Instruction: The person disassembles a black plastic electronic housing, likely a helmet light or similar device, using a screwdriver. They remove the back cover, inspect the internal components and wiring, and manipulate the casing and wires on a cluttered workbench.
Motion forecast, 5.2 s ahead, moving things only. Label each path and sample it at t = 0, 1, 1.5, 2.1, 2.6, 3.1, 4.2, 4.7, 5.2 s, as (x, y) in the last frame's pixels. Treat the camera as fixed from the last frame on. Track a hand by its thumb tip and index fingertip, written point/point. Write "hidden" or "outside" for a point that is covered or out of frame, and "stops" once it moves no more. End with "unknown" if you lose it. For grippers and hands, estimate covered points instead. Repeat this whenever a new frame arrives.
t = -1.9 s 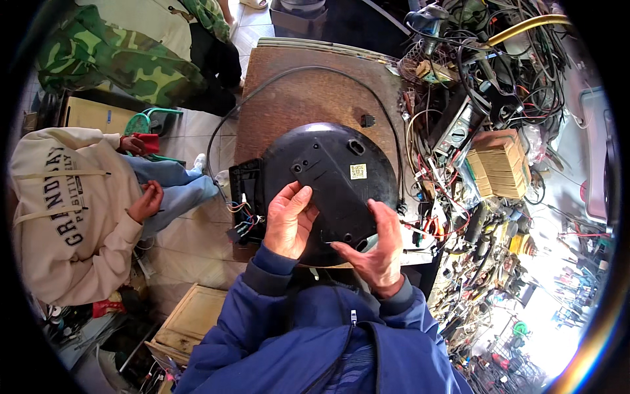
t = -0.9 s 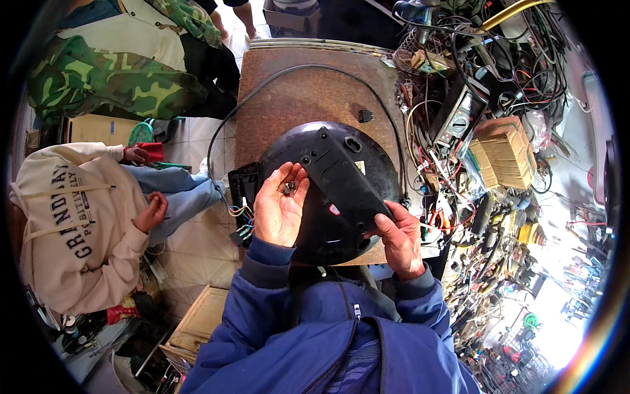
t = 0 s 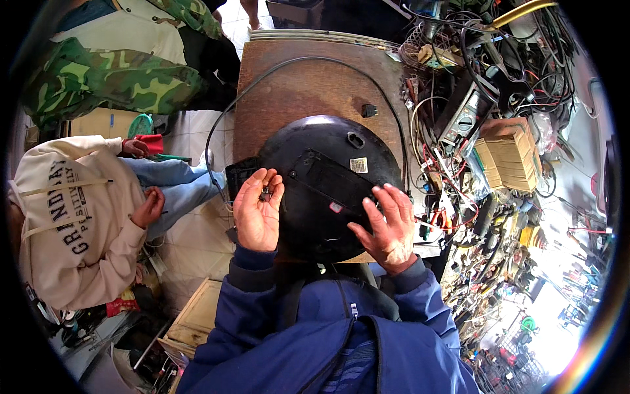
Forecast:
black rectangular plastic cover: (335, 183) (333, 188) (365, 176) (365, 173) (350, 179) (349, 181) (331, 183) (347, 175) (302, 150)
bunch of small screws: (266, 194) (263, 197) (295, 158) hidden hidden hidden hidden (341, 165) (295, 140)
left hand: (255, 181)/(263, 172) (254, 183)/(260, 174) (292, 166)/(288, 158) (299, 163)/(294, 157) (299, 168)/(292, 164) (338, 180)/(336, 171) (362, 206)/(378, 190) (305, 172)/(291, 150) (266, 144)/(269, 127)
right hand: (355, 227)/(368, 198) (354, 219)/(370, 186) (379, 212)/(379, 189) (395, 198)/(369, 195) (361, 215)/(376, 187) (360, 218)/(383, 182) (359, 227)/(384, 192) (368, 212)/(396, 172) (422, 180)/(436, 155)

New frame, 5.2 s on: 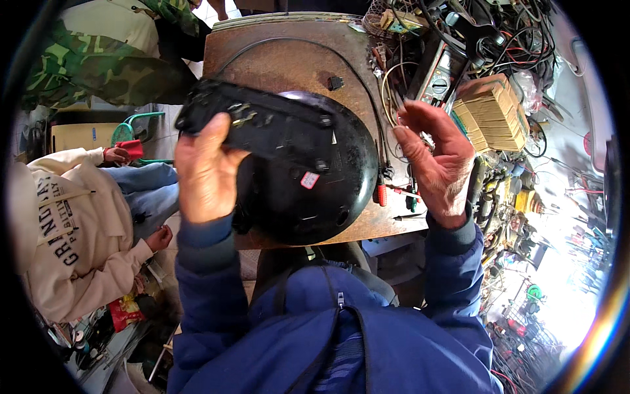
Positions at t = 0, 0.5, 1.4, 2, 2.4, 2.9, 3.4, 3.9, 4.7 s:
black rectangular plastic cover: (256, 125) (210, 175) (218, 214) (253, 236) (252, 223) (254, 218) (264, 214) (265, 203) (269, 197)
bunch of small screws: (247, 116) (196, 172) (206, 209) (247, 232) (244, 221) (246, 215) (257, 211) (258, 201) (262, 193)
left hand: (218, 124)/(220, 108) (184, 180)/(181, 165) (191, 218)/(189, 201) (233, 235)/(232, 219) (229, 224)/(228, 207) (230, 220)/(231, 205) (241, 214)/(238, 200) (240, 202)/(238, 186) (243, 194)/(243, 178)
right hand: (389, 141)/(401, 113) (351, 210)/(352, 206) (281, 251)/(281, 235) (303, 254)/(295, 248) (311, 241)/(294, 243) (307, 247)/(299, 241) (310, 243)/(302, 228) (319, 232)/(307, 215) (327, 208)/(314, 192)

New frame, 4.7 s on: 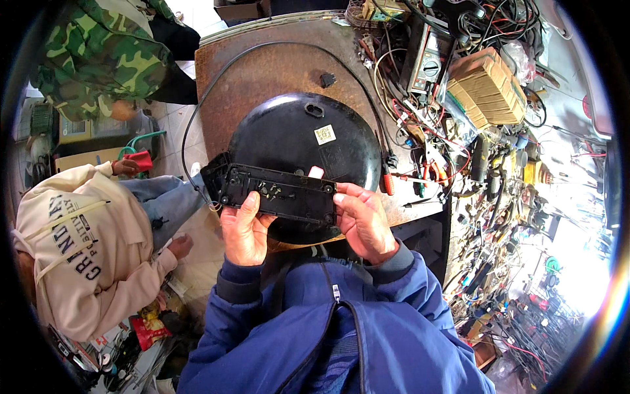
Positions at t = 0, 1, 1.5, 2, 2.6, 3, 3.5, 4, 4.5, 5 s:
black rectangular plastic cover: (279, 194) (282, 190) (283, 191) (284, 194) (282, 194) (289, 192) (287, 187) (291, 190) (304, 189) (311, 186)
bunch of small screws: (271, 191) (275, 187) (275, 190) (276, 192) (274, 193) (282, 189) (286, 186) (295, 187) hidden hidden
left hand: (253, 194)/(251, 178) (257, 191)/(255, 174) (258, 192)/(257, 176) (259, 194)/(258, 178) (254, 196)/(253, 180) (266, 194)/(266, 181) (267, 190)/(266, 181) (267, 193)/(266, 180) (283, 189)/(284, 177) (294, 186)/(293, 174)
right hand: (335, 198)/(321, 185) (334, 190)/(322, 175) (338, 190)/(323, 175) (339, 194)/(323, 181) (337, 185)/(326, 176) (356, 173)/(345, 170) (371, 172)/(361, 168) (348, 181)/(342, 175) (353, 181)/(350, 174) (344, 174)/(346, 167)

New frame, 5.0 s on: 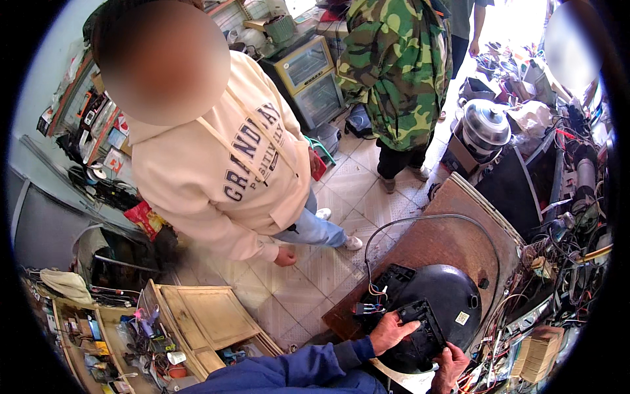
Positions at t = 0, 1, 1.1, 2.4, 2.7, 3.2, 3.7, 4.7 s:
red-handled screwdriver: (458, 360) (458, 360) (458, 360) (458, 360) (458, 360) (457, 358) (456, 356) (464, 379)
right hand: (448, 345)/(447, 340) (448, 348)/(444, 338) (451, 346)/(448, 335) (449, 357)/(465, 349) (442, 357)/(460, 343) (445, 360)/(454, 351) (454, 360)/(459, 360) (462, 384)/(474, 381)

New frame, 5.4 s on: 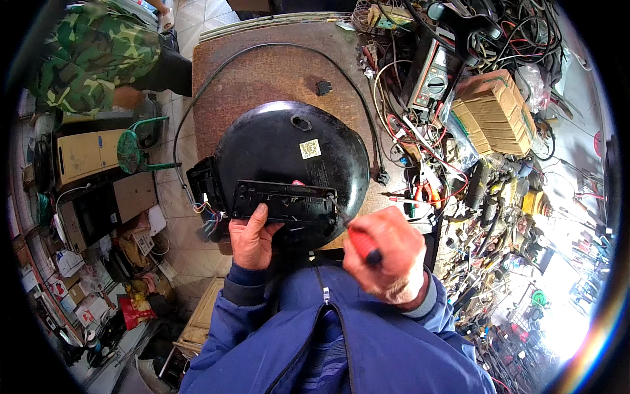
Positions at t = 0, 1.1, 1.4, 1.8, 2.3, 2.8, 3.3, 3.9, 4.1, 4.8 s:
black rectangular plastic cover: (285, 202) (273, 203) (294, 200) (297, 212) (303, 214) (294, 201) (297, 210) (300, 215) (296, 228) (298, 226)
red-handled screwdriver: (356, 234) (381, 165) stops
bunch of small screws: (293, 202) (273, 202) (294, 202) hidden hidden hidden hidden hidden hidden hidden
left hand: (262, 206)/(262, 193) (240, 206)/(247, 193) (246, 224)/(249, 202) (313, 250)/(313, 199) (308, 242)/(311, 212) (301, 235)/(299, 205) (299, 236)/(301, 206) (301, 240)/(302, 212) (296, 245)/(296, 219) (296, 245)/(300, 219)
right hand: (350, 241)/(359, 222) (320, 216)/(319, 201) (342, 200)/(337, 186) (342, 198)/(333, 189) (341, 192)/(332, 185) (365, 189)/(360, 180) (368, 195)/(366, 183) (365, 191)/(362, 181) (359, 192)/(357, 183) (351, 194)/(349, 186)

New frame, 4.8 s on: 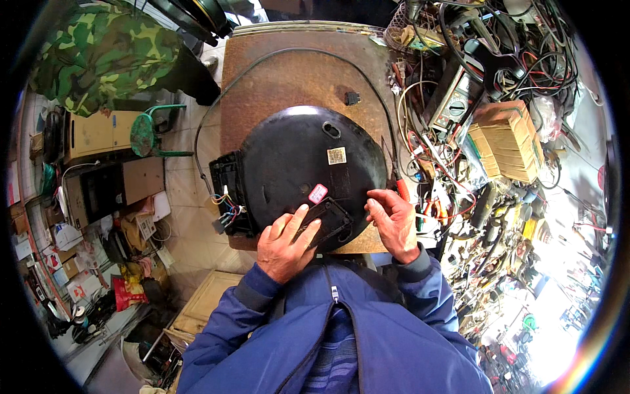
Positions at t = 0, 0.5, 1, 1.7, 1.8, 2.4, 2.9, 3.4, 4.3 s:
black rectangular plastic cover: (314, 228) (320, 236) (315, 243) (301, 260) (289, 263) (261, 259) (317, 212) (318, 198) (314, 204)
left hand: (309, 246)/(318, 222) (314, 254)/(323, 233) (308, 260)/(317, 240) (297, 278)/(300, 257) (289, 281)/(289, 260) (265, 273)/(261, 252) (316, 237)/(317, 208) (331, 215)/(323, 183) (210, 183)/(216, 176)
right hand: (369, 202)/(367, 195) (353, 207)/(350, 199) (340, 219)/(328, 214) (368, 205)/(362, 207) (374, 202)/(371, 202) (384, 207)/(381, 208) (387, 211)/(384, 211) (383, 194)/(390, 183) (382, 184)/(388, 181)

